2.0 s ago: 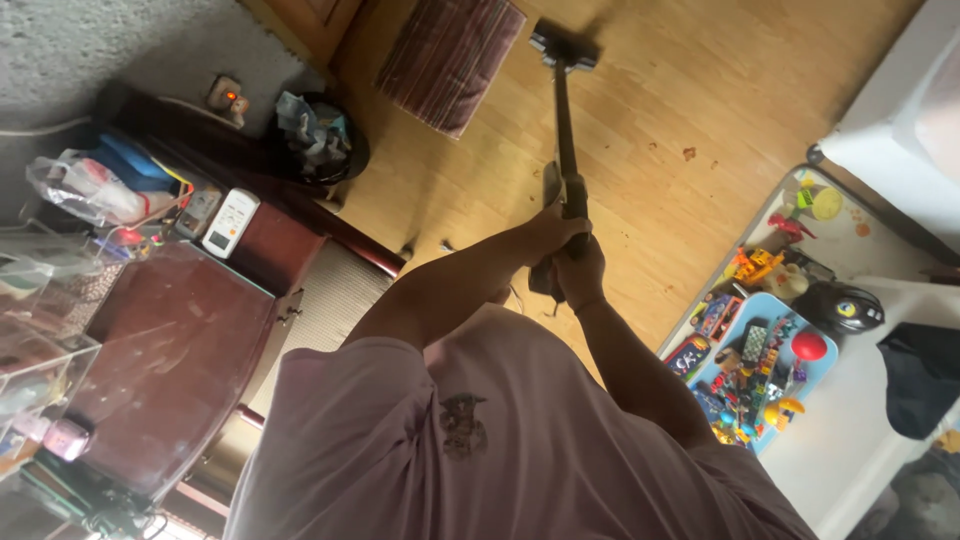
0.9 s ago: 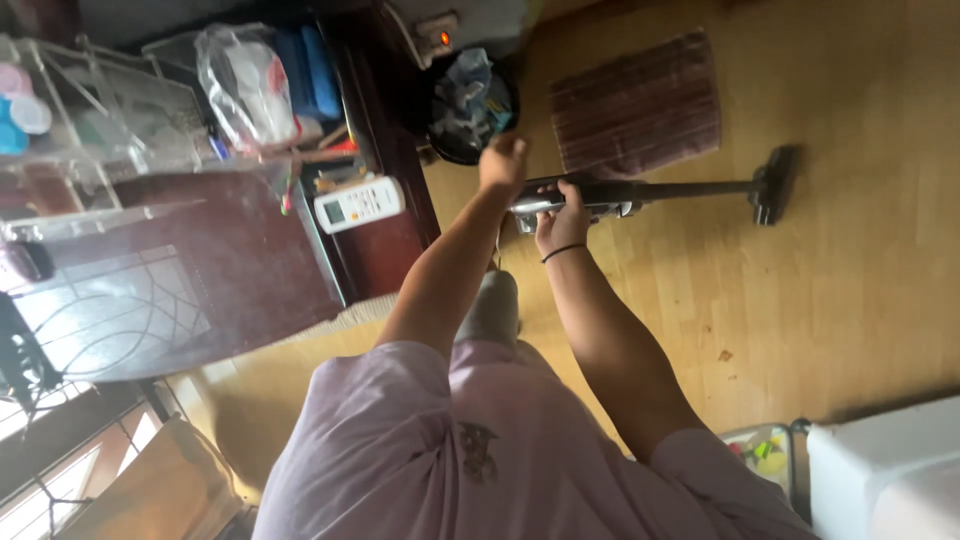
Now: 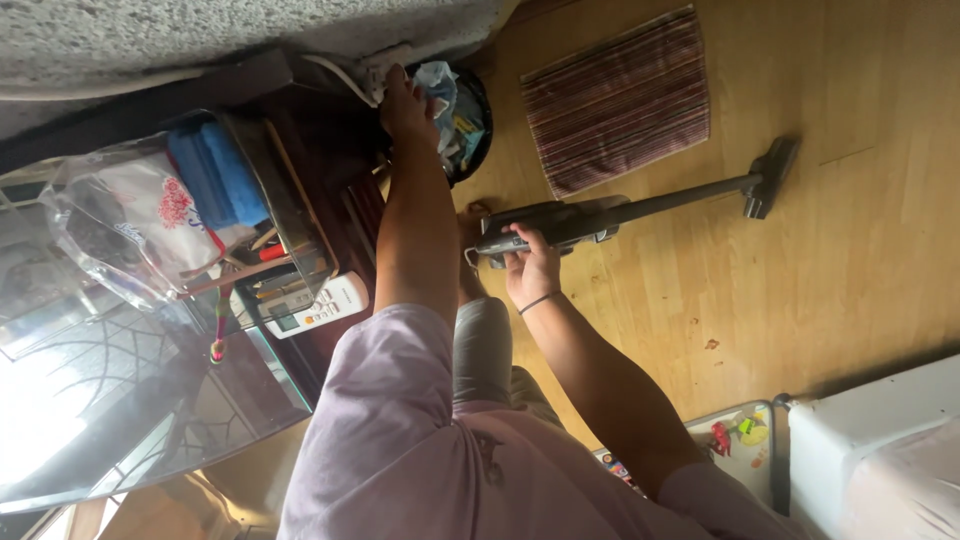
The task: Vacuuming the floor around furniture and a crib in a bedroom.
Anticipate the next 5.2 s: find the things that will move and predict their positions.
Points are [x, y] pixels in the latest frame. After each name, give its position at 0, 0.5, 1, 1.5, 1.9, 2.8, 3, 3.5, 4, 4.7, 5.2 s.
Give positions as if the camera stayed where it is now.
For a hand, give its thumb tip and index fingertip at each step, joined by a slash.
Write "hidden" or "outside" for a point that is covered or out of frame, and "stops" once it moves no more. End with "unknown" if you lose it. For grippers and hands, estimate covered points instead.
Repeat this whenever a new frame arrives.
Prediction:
black stick vacuum cleaner: [609, 216] [606, 217] [605, 219] [611, 219] [647, 248] [662, 397] [639, 380] [602, 354] [606, 353] [671, 443] outside
white power plug with cord: [393, 69] [394, 71] [396, 75] [417, 108] [503, 176] [513, 351] [495, 342] [472, 301] [470, 282] [592, 443] outside
left hand: [396, 67]/[401, 71] [386, 70]/[392, 68] [388, 75]/[383, 67] [416, 102]/[418, 100] [502, 178]/[507, 172] [509, 344]/[516, 332] [494, 342]/[495, 332] [487, 292]/[478, 290] [485, 282]/[477, 284] [576, 428]/[588, 418] outside
right hand: [522, 228]/[524, 226] [523, 228]/[524, 229] [521, 234]/[522, 233] [525, 236]/[532, 228] [564, 264]/[565, 260] [598, 432]/[610, 429] [567, 421]/[582, 417] [534, 416]/[545, 410] [541, 414]/[549, 410] [605, 487]/[620, 478] outside

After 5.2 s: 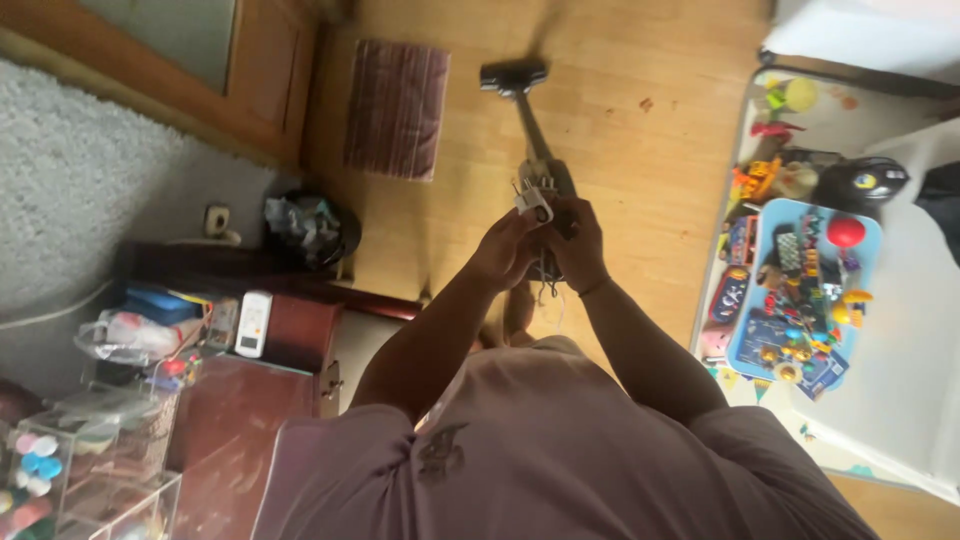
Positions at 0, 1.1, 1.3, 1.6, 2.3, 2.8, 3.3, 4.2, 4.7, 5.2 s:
black stick vacuum cleaner: [546, 168] [554, 187] [556, 184] [559, 185] [566, 178] [557, 170] [586, 191] [756, 472] outside outside
white power plug with cord: [533, 206] [541, 167] [546, 169] [551, 175] [545, 176] [494, 210] [521, 209] [760, 423] outside outside
left hand: [531, 212]/[552, 200] [541, 167]/[559, 175] [548, 175]/[561, 179] [557, 182]/[565, 189] [535, 173]/[550, 178] [488, 204]/[503, 204] [527, 208]/[533, 219] [771, 424]/[768, 412] outside outside
right hand: [539, 225]/[554, 202] [564, 210]/[553, 221] [564, 209]/[553, 220] [564, 211]/[545, 221] [571, 207]/[574, 213] [567, 184]/[564, 197] [597, 235]/[590, 245] outside outside outside

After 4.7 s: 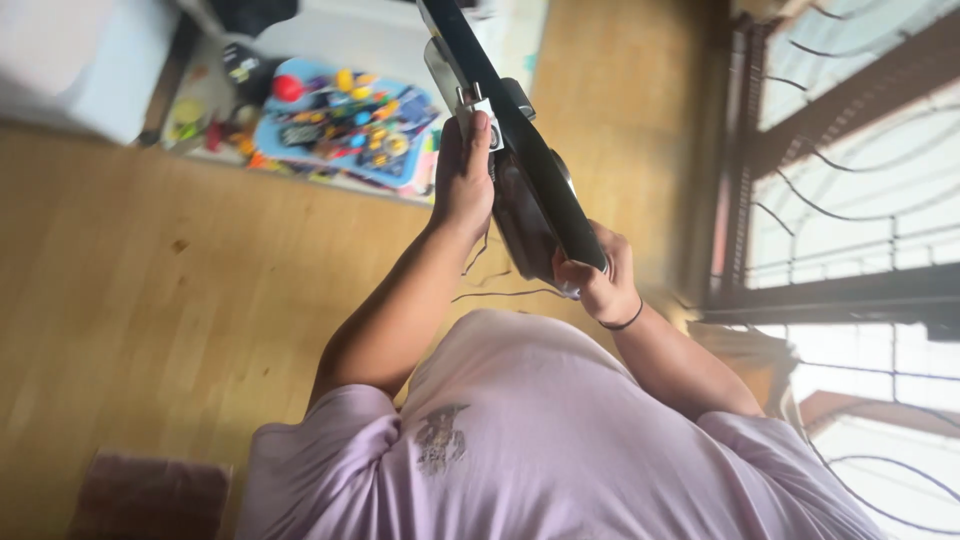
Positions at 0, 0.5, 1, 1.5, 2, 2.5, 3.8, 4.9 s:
black stick vacuum cleaner: [513, 132] [694, 30] outside outside outside outside outside outside
white power plug with cord: [482, 126] [669, 26] outside outside outside outside outside outside
left hand: [477, 117]/[491, 121] [673, 7]/[670, 33] outside outside outside outside outside outside
right hand: [567, 267]/[565, 261] [711, 149]/[701, 152] outside outside outside outside outside outside

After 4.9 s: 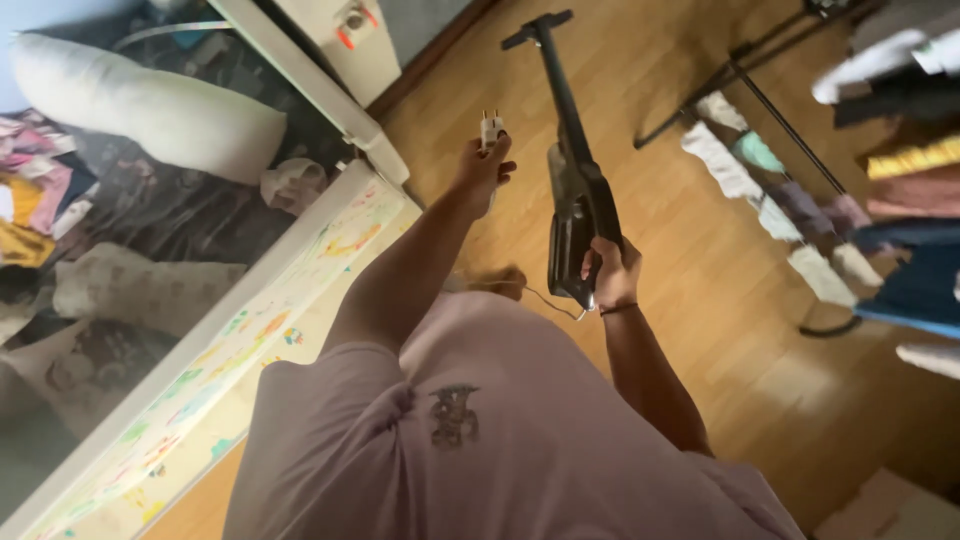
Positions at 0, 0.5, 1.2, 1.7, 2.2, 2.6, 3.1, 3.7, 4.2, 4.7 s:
black stick vacuum cleaner: [576, 168] [544, 104] [504, 100] [483, 97] [469, 89] [443, 81] [439, 52] [458, 36] [480, 46] [490, 37]
white power plug with cord: [490, 133] [383, 44] [359, 24] [354, 22] [361, 23] [359, 12] [360, 20] [363, 13] [351, 21] [351, 21]
left hand: [507, 135]/[507, 143] [394, 51]/[370, 47] [352, 17]/[346, 14] [352, 16]/[355, 13] [357, 21]/[357, 18] [355, 11]/[366, 5] [358, 22]/[365, 11] [373, 8]/outside [446, 104]/[455, 118] [471, 90]/[475, 109]
right hand: [600, 240]/[593, 247] [559, 177]/[551, 191] [499, 188]/[494, 194] [467, 183]/[461, 194] [446, 180]/[442, 182] [403, 160]/[398, 161] [405, 113]/[397, 120] [420, 110]/[429, 106] [453, 115]/[457, 112] [464, 89]/[461, 95]

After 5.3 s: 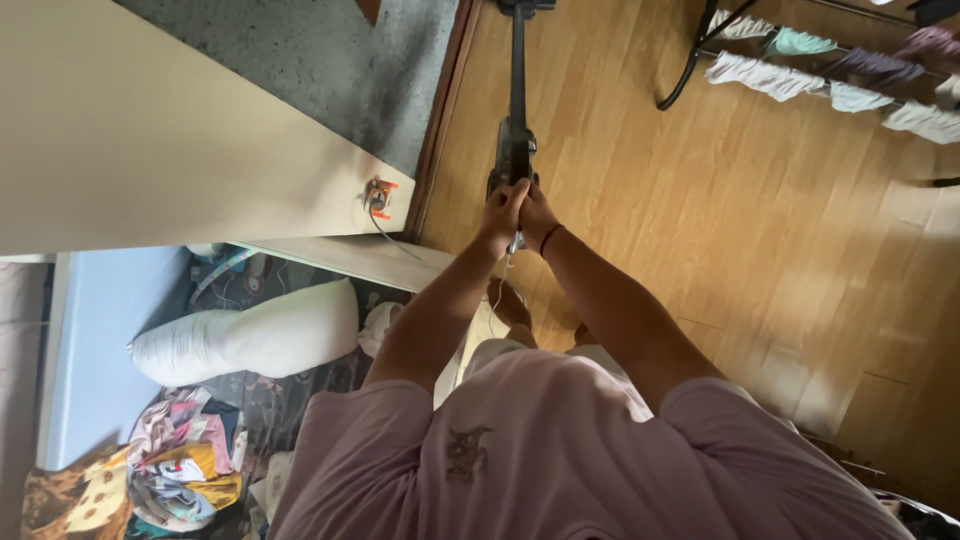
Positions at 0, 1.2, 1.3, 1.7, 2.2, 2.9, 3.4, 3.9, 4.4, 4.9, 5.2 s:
black stick vacuum cleaner: [514, 143] [510, 220] [513, 234] [535, 301] [560, 380] [553, 456] [568, 479] [654, 464] [703, 456] [652, 428] [639, 433]
left hand: [524, 181]/[526, 191] [511, 258]/[534, 261] [509, 265]/[536, 269] [539, 326]/[557, 321] [577, 395]/[587, 410] [587, 473]/[588, 476] [601, 498]/[608, 497] [704, 478]/[706, 478] [772, 471]/[777, 475] [697, 442]/[699, 429] [678, 438]/[686, 432]
right hand: [509, 185]/[504, 186] [514, 276]/[506, 268] [514, 290]/[508, 281] [543, 355]/[533, 348] [585, 428]/[579, 433] [582, 502]/[577, 504] [598, 533]/[592, 534] [706, 519]/[697, 510] [771, 506]/[764, 500] [695, 463]/[699, 466] [688, 476]/[691, 472]

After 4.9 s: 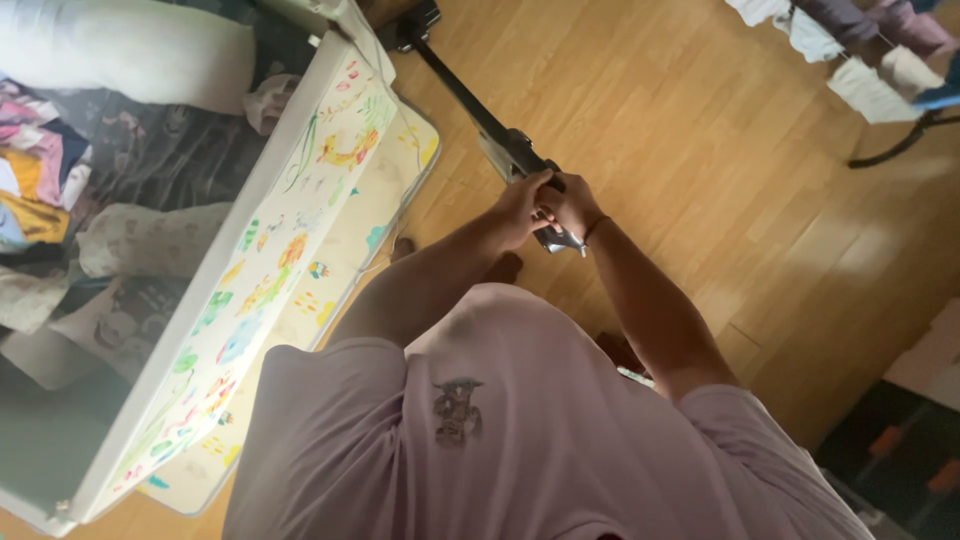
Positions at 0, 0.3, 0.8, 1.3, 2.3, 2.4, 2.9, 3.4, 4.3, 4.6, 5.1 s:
black stick vacuum cleaner: [506, 147] [492, 154] [529, 176] [561, 212] [545, 173] [539, 173] [546, 213] [548, 236] [539, 193] [505, 146] [477, 44]
left hand: [546, 177]/[554, 180] [530, 171]/[541, 184] [578, 198]/[576, 200] [625, 256]/[624, 256] [588, 212]/[550, 193] [579, 207]/[551, 190] [603, 249]/[590, 255] [622, 277]/[615, 290] [593, 227]/[565, 221] [541, 181]/[520, 162] [510, 87]/[486, 58]
right hand: [536, 192]/[539, 201] [524, 207]/[530, 212] [577, 234]/[581, 229] [617, 279]/[613, 287] [572, 220]/[564, 235] [563, 219]/[557, 231] [576, 284]/[574, 290] [595, 304]/[594, 304] [568, 246]/[567, 253] [529, 192]/[525, 198] [506, 103]/[497, 106]

